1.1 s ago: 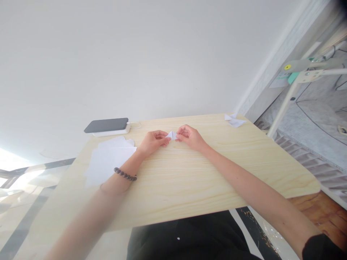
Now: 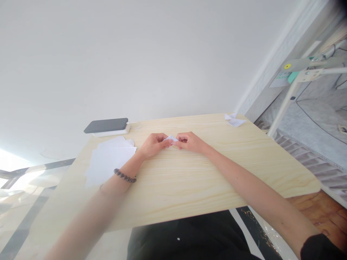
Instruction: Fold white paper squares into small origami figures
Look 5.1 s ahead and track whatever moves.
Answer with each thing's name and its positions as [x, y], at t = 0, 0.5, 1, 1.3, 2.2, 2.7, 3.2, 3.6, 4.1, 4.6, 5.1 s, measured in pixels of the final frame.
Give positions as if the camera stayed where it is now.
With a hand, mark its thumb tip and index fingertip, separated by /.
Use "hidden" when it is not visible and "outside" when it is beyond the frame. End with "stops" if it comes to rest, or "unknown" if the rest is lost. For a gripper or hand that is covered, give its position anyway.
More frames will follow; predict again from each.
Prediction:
left hand: [172, 141]/[172, 144] [171, 138]/[170, 141] [173, 140]/[173, 135] [171, 140]/[174, 136] stops
right hand: [176, 145]/[180, 147] [175, 145]/[182, 150] [178, 135]/[181, 143] [178, 135]/[180, 143] [176, 138]/[173, 138] stops

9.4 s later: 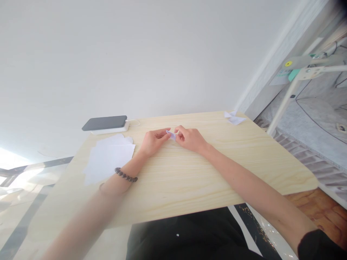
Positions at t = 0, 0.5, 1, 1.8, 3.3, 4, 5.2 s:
left hand: [170, 136]/[171, 132] [168, 139]/[165, 142] [167, 139]/[163, 144] [167, 137]/[168, 144] [170, 134]/[170, 134] [172, 140]/[170, 139] [174, 142]/[171, 144]

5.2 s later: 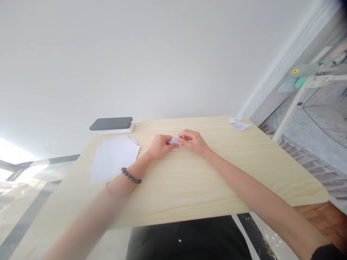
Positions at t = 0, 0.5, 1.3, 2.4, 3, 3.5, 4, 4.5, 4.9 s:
left hand: [179, 145]/[176, 148] [179, 146]/[174, 150] [175, 136]/[173, 138] [176, 139]/[176, 139] [175, 138]/[175, 138] [178, 145]/[176, 144] [177, 139]/[176, 140] [177, 136]/[177, 137] [168, 130]/[169, 131]
right hand: [179, 140]/[178, 141] [179, 139]/[178, 142] [179, 139]/[178, 140] [180, 138]/[177, 137] [179, 139]/[177, 140] [180, 138]/[178, 141] [179, 139]/[179, 142] [180, 136]/[178, 138] [185, 131]/[182, 133]

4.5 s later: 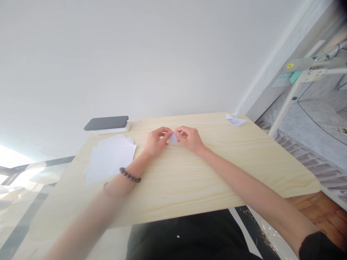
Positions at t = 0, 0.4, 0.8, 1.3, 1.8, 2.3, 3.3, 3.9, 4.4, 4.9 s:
left hand: [173, 133]/[173, 134] [164, 127]/[165, 129] [164, 130]/[166, 129] [171, 138]/[171, 138] [171, 138]/[172, 138] [171, 139]/[171, 138] [168, 131]/[169, 127] [172, 139]/[175, 136] [169, 135]/[171, 133] [170, 138]/[172, 136]
right hand: [176, 133]/[175, 136] [181, 128]/[178, 130] [181, 128]/[179, 129] [180, 132]/[177, 132] [176, 140]/[175, 134] [177, 139]/[178, 137] [178, 132]/[180, 129] [179, 132]/[181, 131] [177, 136]/[174, 134] [176, 138]/[173, 137]

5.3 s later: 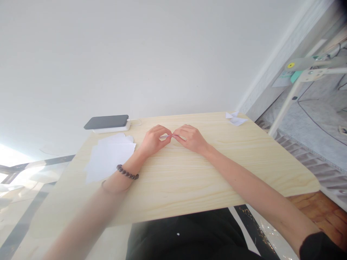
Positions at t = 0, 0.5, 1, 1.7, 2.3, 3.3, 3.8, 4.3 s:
right hand: [176, 137]/[173, 138] [176, 137]/[173, 137] [176, 137]/[174, 137] [176, 137]/[175, 137] [175, 137]/[173, 137] [179, 132]/[178, 134] [181, 131]/[179, 134] [182, 129]/[180, 134]

